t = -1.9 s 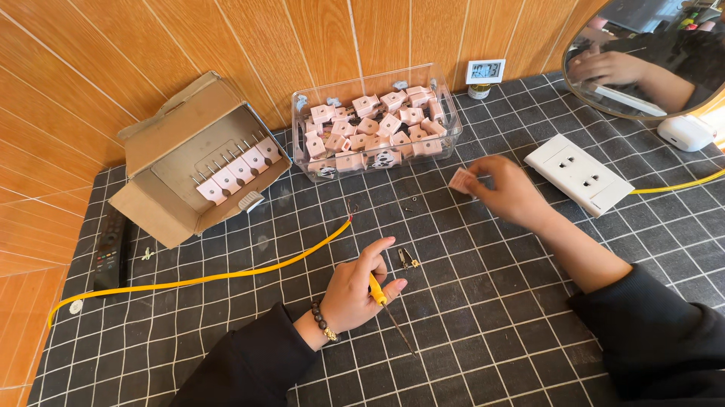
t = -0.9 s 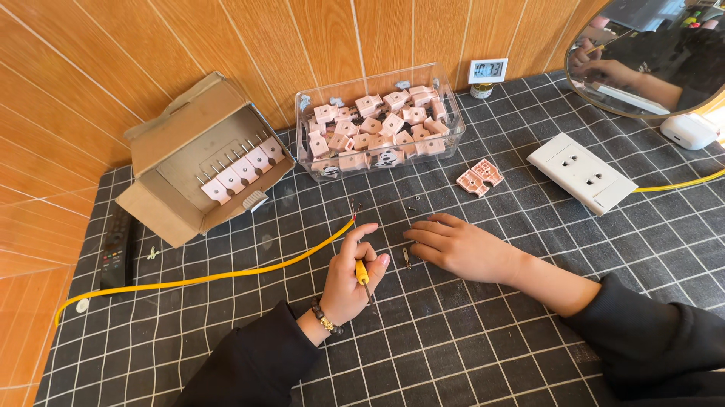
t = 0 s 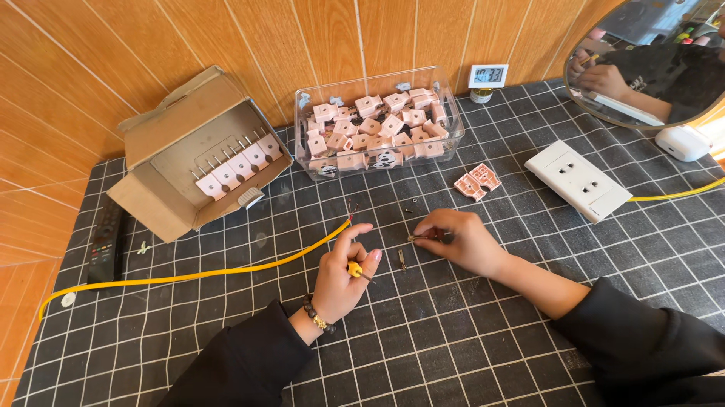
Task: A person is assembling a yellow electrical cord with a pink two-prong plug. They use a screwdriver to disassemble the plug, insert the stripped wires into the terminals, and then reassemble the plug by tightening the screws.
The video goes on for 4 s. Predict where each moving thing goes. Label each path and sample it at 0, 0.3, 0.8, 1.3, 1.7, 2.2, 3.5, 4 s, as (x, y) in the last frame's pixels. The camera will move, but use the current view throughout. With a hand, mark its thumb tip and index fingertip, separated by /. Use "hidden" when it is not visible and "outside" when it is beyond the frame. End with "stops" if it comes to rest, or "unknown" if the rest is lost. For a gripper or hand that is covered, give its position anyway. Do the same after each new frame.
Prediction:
yellow-handled screwdriver: (359, 272) (357, 266) (376, 232) (377, 239) (381, 242) (381, 242) (378, 240) (375, 244)
metal plug prong: (415, 237) (417, 226) (432, 216) (440, 210) (441, 218) (436, 218) stops
left hand: (376, 253)/(371, 229) (376, 250)/(369, 228) (372, 249)/(371, 224) (371, 252)/(372, 239) (373, 251)/(380, 244) (367, 246)/(379, 246) (372, 246)/(379, 234) (361, 236)/(369, 237)
right hand: (417, 244)/(415, 234) (422, 230)/(419, 222) (432, 214)/(423, 203) (435, 211)/(428, 206) (436, 212)/(432, 214) (432, 216)/(427, 215) (428, 212)/(427, 214) (425, 216)/(424, 217)

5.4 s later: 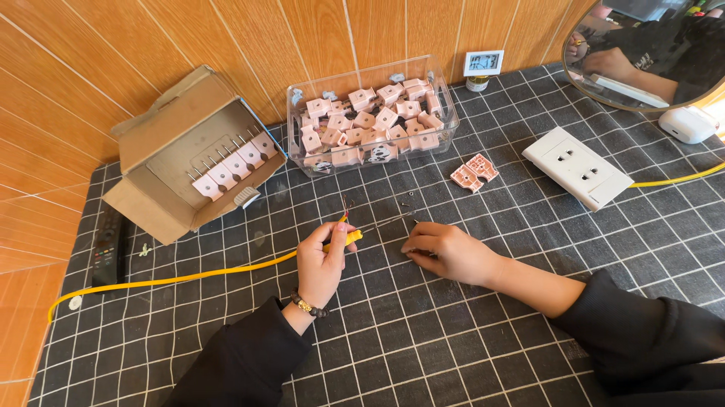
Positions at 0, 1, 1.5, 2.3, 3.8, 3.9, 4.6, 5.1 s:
yellow-handled screwdriver: (358, 235) (366, 231) (368, 234) (370, 232) (369, 233) (368, 232) (370, 237) (404, 282)
metal plug prong: (404, 253) (427, 205) (424, 208) (424, 207) (423, 206) (423, 206) (424, 204) (431, 196)
left hand: (341, 226)/(354, 232) (363, 237)/(364, 228) (361, 237)/(369, 227) (363, 238)/(365, 220) (364, 235)/(370, 225) (362, 234)/(368, 224) (362, 235)/(369, 232) (402, 282)/(396, 270)
right hand: (409, 253)/(408, 252) (425, 205)/(419, 204) (424, 208)/(418, 207) (424, 207)/(419, 205) (423, 205)/(419, 203) (422, 206)/(419, 204) (423, 203)/(420, 202) (430, 193)/(426, 192)

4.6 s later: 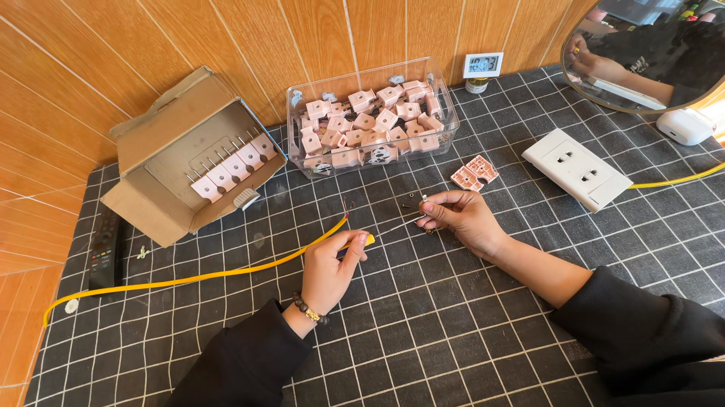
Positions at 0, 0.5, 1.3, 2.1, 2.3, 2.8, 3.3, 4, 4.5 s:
yellow-handled screwdriver: (370, 239) (405, 284) (404, 285) (404, 285) (404, 285) (402, 285) (368, 230) (367, 237) (370, 241)
yellow electrical cord: (208, 276) (208, 276) (228, 290) (232, 288) (232, 291) (236, 283) stops
metal plug prong: (424, 206) (431, 198) (422, 215) (416, 229) (415, 227) (433, 200) (422, 214) stops
left hand: (362, 237)/(369, 234) (402, 284)/(396, 272) (378, 257)/(382, 251) (387, 269)/(393, 263) (388, 270)/(394, 262) (400, 292)/(385, 279) (361, 241)/(360, 229) (358, 240)/(358, 236) (364, 245)/(370, 236)
right hand: (423, 205)/(419, 204) (430, 195)/(426, 194) (427, 210)/(419, 204) (418, 226)/(411, 221) (415, 225)/(408, 222) (438, 197)/(431, 191) (424, 208)/(419, 206) stops

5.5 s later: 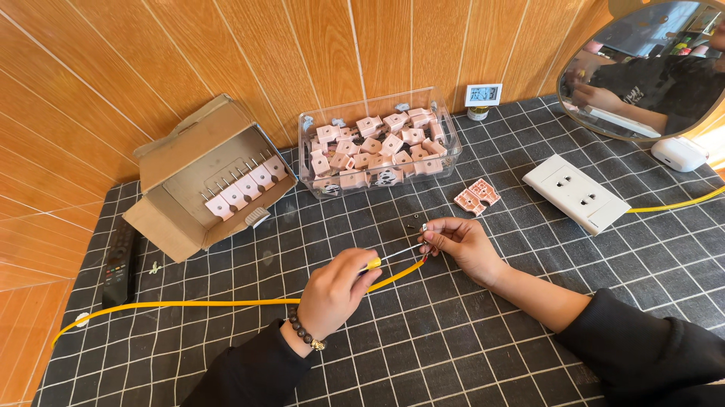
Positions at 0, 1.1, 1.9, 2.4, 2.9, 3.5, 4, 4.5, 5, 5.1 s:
yellow-handled screwdriver: (377, 262) (373, 269) (384, 283) (387, 282) (389, 284) (387, 281) (387, 282) (382, 255) (376, 255) (376, 257)
metal plug prong: hidden hidden (430, 245) (428, 227) (432, 226) (431, 226) (433, 228) (430, 228) (427, 233) (426, 232)
metal plug prong: (424, 234) (430, 229) (423, 221) (419, 215) (424, 218) (422, 218) stops
left hand: (376, 269)/(376, 259) (387, 277)/(377, 255) (391, 285)/(382, 281) (390, 283)/(385, 278) (389, 287)/(388, 275) (386, 284)/(390, 276) (384, 286)/(389, 268) (377, 267)/(376, 251) (365, 257)/(366, 257) (365, 256)/(367, 257)
right hand: (424, 235)/(422, 232) (434, 227)/(427, 223) (432, 251)/(431, 242) (437, 225)/(429, 222) (440, 226)/(436, 221) (435, 226)/(431, 222) (433, 228)/(428, 228) stops

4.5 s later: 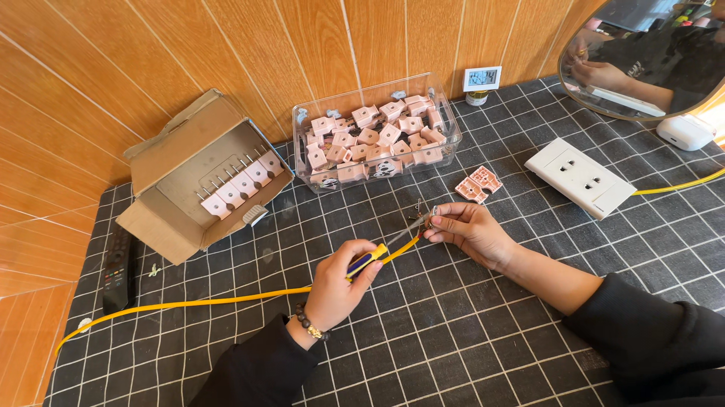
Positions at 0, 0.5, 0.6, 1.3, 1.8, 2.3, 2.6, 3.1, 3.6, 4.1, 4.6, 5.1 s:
yellow-handled screwdriver: (382, 249) (376, 249) (376, 250) (375, 250) (378, 249) (379, 253) (383, 255) (356, 239) (350, 239) stops
yellow electrical cord: (242, 298) (241, 297) (240, 298) (240, 296) (244, 298) (243, 296) (243, 297) (243, 295) (245, 299) (240, 299) (242, 300) (243, 315)
metal plug prong: (431, 218) (427, 223) (426, 223) (425, 224) (424, 226) (424, 227) (425, 225) (424, 221) (426, 224) (398, 208) (407, 211) (429, 221)
metal plug prong: (419, 210) (418, 212) (418, 212) (417, 214) (418, 214) (418, 215) (418, 214) (416, 212) (417, 214) (391, 194) (400, 200) (422, 213)
pink plug shell half: (486, 180) (486, 180) (486, 180) (486, 180) (486, 180) (486, 180) (486, 180) (486, 180) (486, 180) (486, 180) (483, 181) (447, 209)
left hand: (378, 261)/(375, 245) (365, 251)/(366, 251) (365, 250)/(367, 251) (364, 248)/(365, 252) (368, 257)/(376, 251) (376, 260)/(373, 238) (378, 264)/(388, 264) (349, 248)/(350, 235) (383, 270)/(386, 263) (374, 256)/(376, 255) (380, 259)/(385, 256) (387, 278)/(404, 257)
right hand: (432, 218)/(427, 218) (431, 222)/(426, 219) (431, 223)/(426, 220) (428, 224)/(424, 222) (427, 228)/(423, 226) (424, 230)/(423, 227) (424, 229)/(422, 228) (427, 221)/(424, 221) (429, 226)/(425, 224) (496, 176)/(495, 163) (485, 185)/(482, 157) (441, 211)/(434, 207)

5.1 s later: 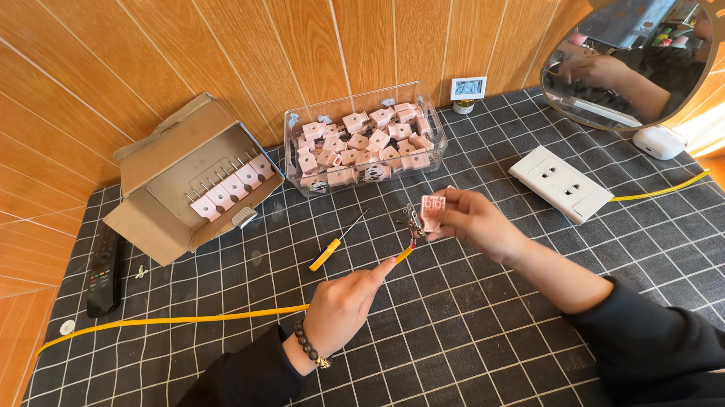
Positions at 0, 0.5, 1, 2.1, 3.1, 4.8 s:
metal plug prong: (416, 224) (416, 220) (418, 228) (416, 238) (417, 246) (419, 227)
metal plug prong: (409, 216) (406, 220) (408, 229) (401, 241) (403, 246) (407, 228)
pink plug shell half: (433, 213) (417, 228) (415, 238) (410, 250) (412, 255) (414, 241)
left hand: (374, 281)/(391, 259) (366, 278)/(385, 255) (364, 284)/(386, 260) (385, 281)/(399, 259) (395, 295)/(408, 260) unknown
right hand: (428, 215)/(422, 211) (416, 241)/(401, 217) (411, 245)/(401, 228) (408, 252)/(397, 243) (407, 262)/(399, 254) (401, 235)/(392, 234)

